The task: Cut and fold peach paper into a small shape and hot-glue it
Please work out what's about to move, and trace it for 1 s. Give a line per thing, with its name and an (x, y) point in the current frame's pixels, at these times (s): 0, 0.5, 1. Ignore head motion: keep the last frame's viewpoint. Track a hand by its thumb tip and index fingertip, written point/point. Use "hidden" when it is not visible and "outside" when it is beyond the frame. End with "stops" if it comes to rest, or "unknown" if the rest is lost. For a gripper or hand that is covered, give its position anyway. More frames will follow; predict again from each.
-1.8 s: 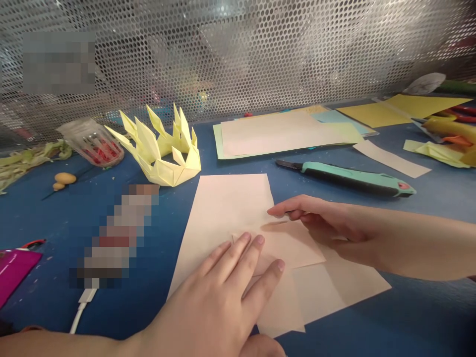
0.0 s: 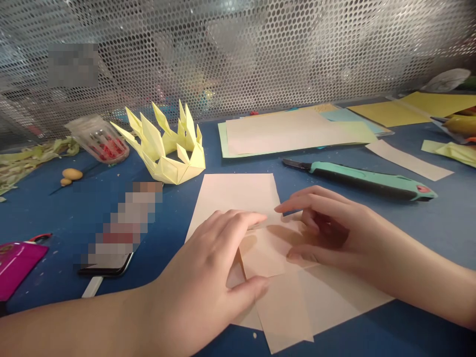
small folded peach paper: (272, 249) (269, 251) (295, 277)
left hand: (253, 265)/(268, 225) (250, 259)/(275, 215) (255, 290)/(271, 308)
right hand: (284, 246)/(278, 220) (291, 256)/(278, 234) (339, 286)/(305, 292)

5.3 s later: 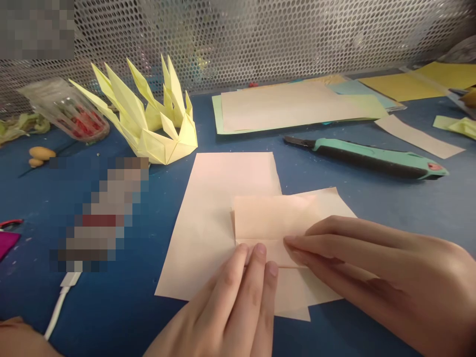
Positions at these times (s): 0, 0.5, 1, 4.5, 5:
right hand: (307, 254)/(292, 254) (307, 256)/(292, 256) (308, 250)/(296, 253) (326, 273)/(299, 281) unknown

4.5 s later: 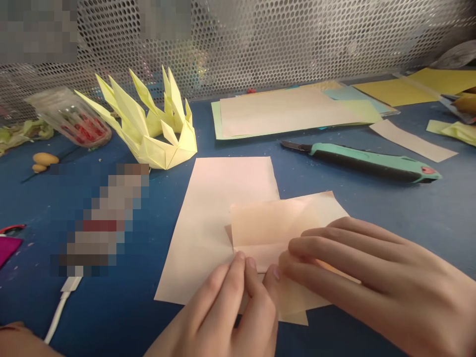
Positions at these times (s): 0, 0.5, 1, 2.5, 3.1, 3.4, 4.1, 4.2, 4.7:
small folded peach paper: (275, 236) (275, 237) (275, 238) (275, 240) (275, 227) (289, 244) (291, 280) (288, 280) (295, 284)
peach paper strip: (290, 300) (290, 300) (290, 300) (290, 300) (290, 304) (292, 289) (305, 221) stops
large peach paper sheet: (316, 256) (316, 256) (316, 256) (316, 256) (335, 288) (334, 299) (325, 297) stops

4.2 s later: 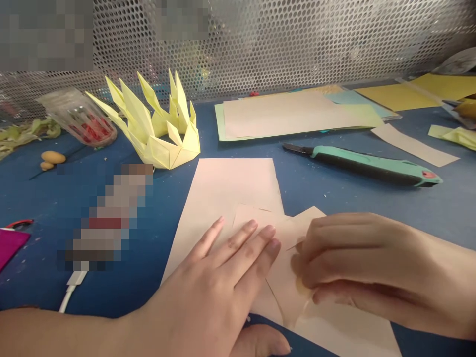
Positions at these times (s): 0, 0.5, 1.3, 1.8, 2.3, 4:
small folded peach paper: (289, 278) (296, 281) (287, 272) (290, 272) (293, 267) (312, 262)
left hand: (291, 340)/(281, 245) (298, 356)/(291, 256) (283, 349)/(298, 279) (263, 325)/(291, 280) (273, 337)/(295, 283) (278, 311)/(303, 282)
right hand: (316, 297)/(309, 301) (313, 300)/(328, 307) (295, 268)/(302, 273) (292, 263)/(299, 265) (297, 251)/(301, 259) unknown

